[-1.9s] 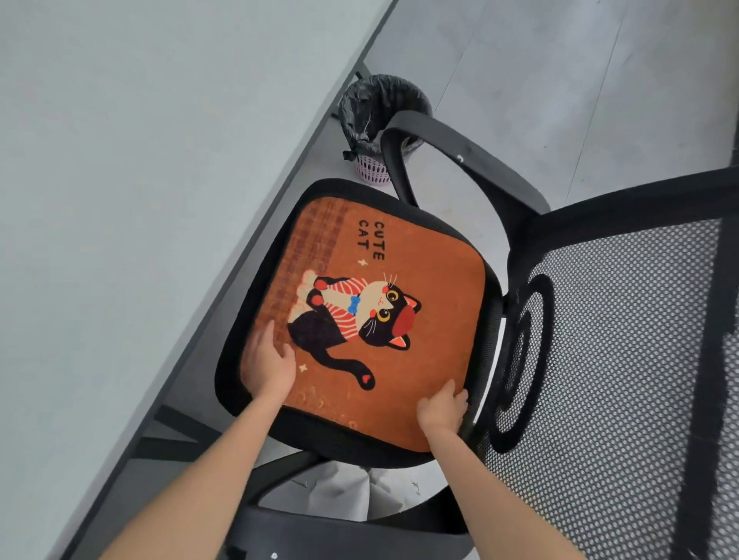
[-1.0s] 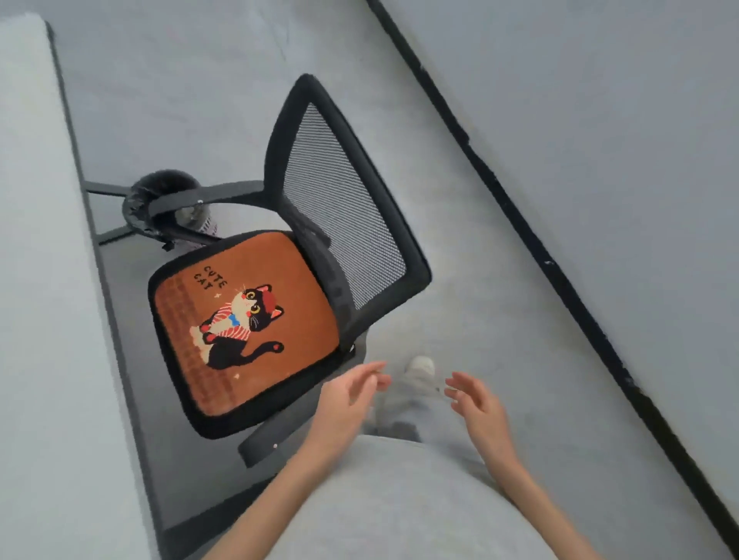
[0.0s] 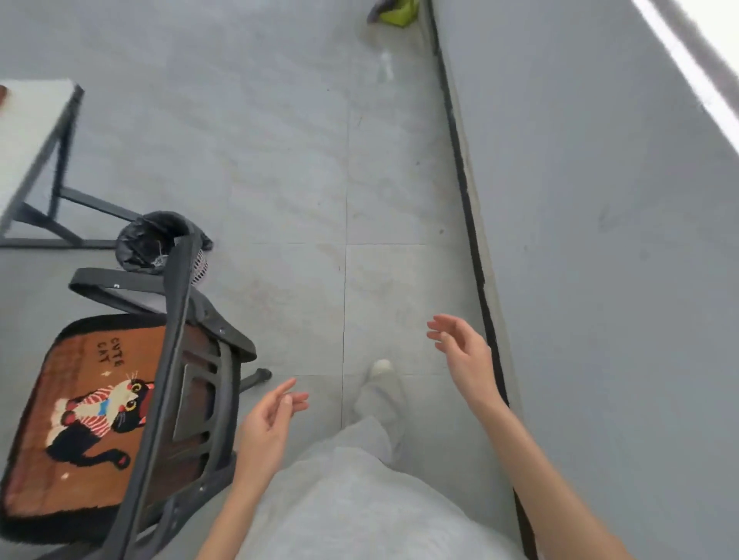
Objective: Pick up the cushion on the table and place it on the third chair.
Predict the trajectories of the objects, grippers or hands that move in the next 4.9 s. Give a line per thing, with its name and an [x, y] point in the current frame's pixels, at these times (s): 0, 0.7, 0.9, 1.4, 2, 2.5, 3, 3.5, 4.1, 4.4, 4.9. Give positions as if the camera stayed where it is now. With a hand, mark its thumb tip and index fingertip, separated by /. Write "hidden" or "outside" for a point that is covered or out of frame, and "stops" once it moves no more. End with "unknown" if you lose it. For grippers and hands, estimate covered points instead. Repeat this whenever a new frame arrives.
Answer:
left hand: [289, 397]/[300, 380] [283, 105]/[286, 97] [245, 99]/[246, 90] [134, 37]/[131, 31] [13, 22]/[1, 9] outside outside outside outside outside outside
right hand: [445, 339]/[431, 322] [388, 131]/[378, 127] [311, 57]/[299, 49] [204, 6]/[193, 4] outside outside outside outside outside outside outside

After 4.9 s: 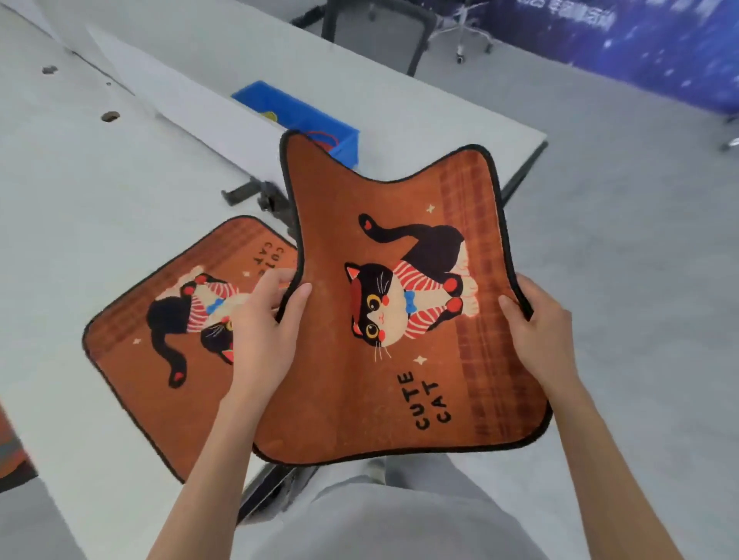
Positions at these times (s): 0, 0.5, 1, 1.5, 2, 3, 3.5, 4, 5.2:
orange cat cushion: [404, 314] [624, 358] [737, 219] outside [659, 36] [456, 83] [430, 144] [427, 153] [427, 153]
black mesh office chair: [376, 35] [376, 35] [376, 35] [376, 35] [376, 35] [376, 35] [376, 35] [376, 35] [369, 98]
left hand: [308, 281]/[311, 276] [581, 279]/[577, 278] [695, 155]/[683, 159] [731, 31]/[729, 33] [647, 11]/[641, 15] [497, 71]/[491, 79] [493, 133]/[494, 150] [447, 113]/[437, 123] [443, 4]/[428, 9]
right hand: [502, 292]/[495, 271] outside outside outside outside [434, 23]/[422, 32] [399, 99]/[383, 105] [387, 71]/[373, 76] outside

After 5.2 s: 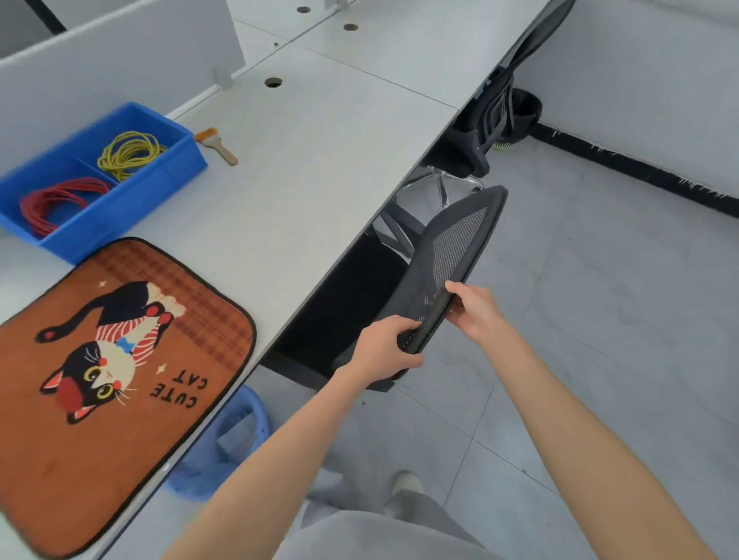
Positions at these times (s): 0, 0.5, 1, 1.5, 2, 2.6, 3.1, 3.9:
orange cat cushion: [110, 381] [110, 381] [110, 381] [110, 381] [110, 381] [133, 374] [320, 321] [414, 327]
black mesh office chair: [398, 294] [448, 338] [464, 358] [454, 333] stops
left hand: [424, 356]/[423, 329] [551, 438]/[539, 397] [597, 491]/[575, 437] [373, 418]/[382, 403] [18, 475]/[8, 462] outside [215, 298]/[208, 294] [366, 355]/[359, 352]
right hand: [442, 287]/[442, 289] [562, 351]/[564, 358] [608, 394]/[606, 402] [500, 348]/[495, 331] [188, 324]/[194, 308] [200, 299]/[216, 291] [403, 276]/[410, 266] [436, 266]/[428, 252]

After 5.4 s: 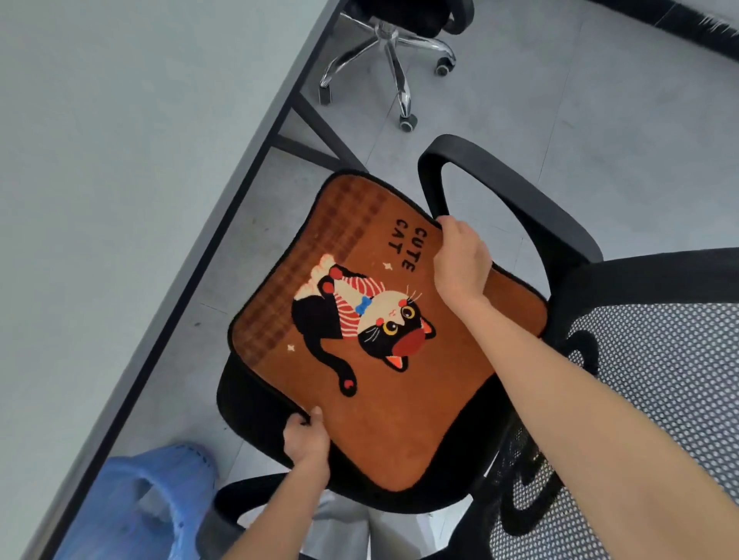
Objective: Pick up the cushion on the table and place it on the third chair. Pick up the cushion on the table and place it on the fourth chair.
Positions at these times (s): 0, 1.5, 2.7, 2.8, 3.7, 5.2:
orange cat cushion: [379, 326] [287, 529] stops
left hand: [314, 409]/[311, 420] [306, 353]/[303, 337] unknown
right hand: [455, 240]/[447, 215] [440, 377]/[462, 355] unknown

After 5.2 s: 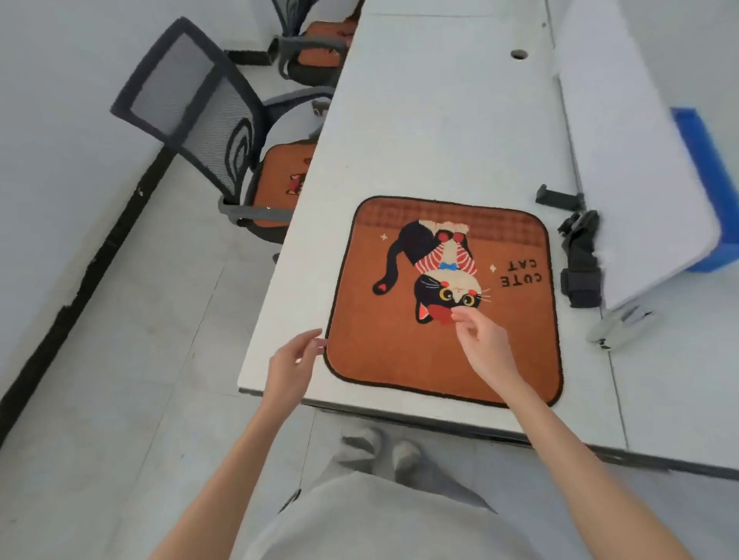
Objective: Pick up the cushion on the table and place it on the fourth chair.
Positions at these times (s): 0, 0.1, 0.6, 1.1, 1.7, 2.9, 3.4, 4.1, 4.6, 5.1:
orange cat cushion: [445, 298] [445, 298] [442, 296] [438, 318] outside outside outside outside outside outside
left hand: [312, 341]/[322, 331] [327, 307]/[337, 301] [355, 273]/[334, 264] [387, 261]/[386, 258] [659, 515]/[673, 525] outside outside outside outside outside
right hand: [459, 323]/[450, 308] [485, 318]/[483, 301] [538, 324]/[561, 322] [524, 324]/[521, 307] outside unknown

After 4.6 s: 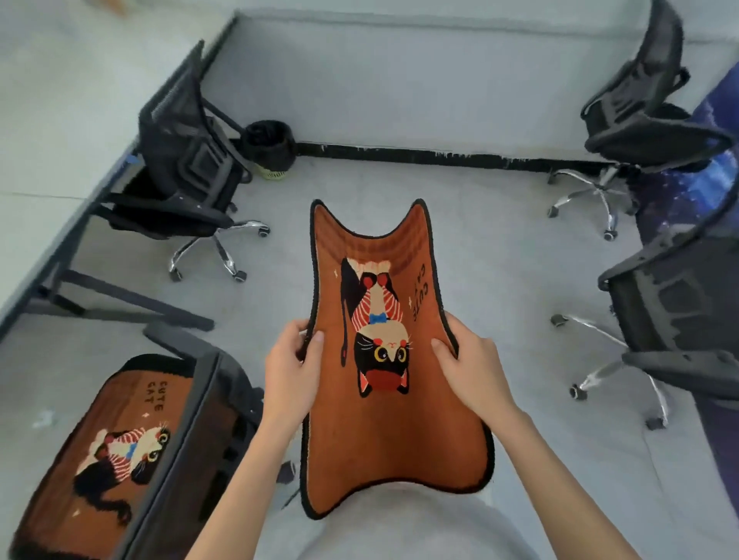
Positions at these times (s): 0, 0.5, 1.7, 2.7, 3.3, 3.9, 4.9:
orange cat cushion: [386, 364] [280, 233] [55, 200] [26, 212] stops
black mesh office chair: [182, 173] [182, 173] [182, 173] [213, 140] [224, 143] [285, 143] [280, 103]
left hand: [320, 327]/[326, 320] [208, 189]/[211, 178] outside [156, 99]/[159, 99] [218, 108]/[218, 99] [308, 114]/[306, 109] [198, 122]/[203, 121]
right hand: [432, 336]/[429, 306] [288, 175]/[281, 161] [57, 121]/[49, 123] [160, 77]/[162, 83] [222, 87]/[216, 81] [311, 94]/[306, 91] [261, 89]/[263, 88]

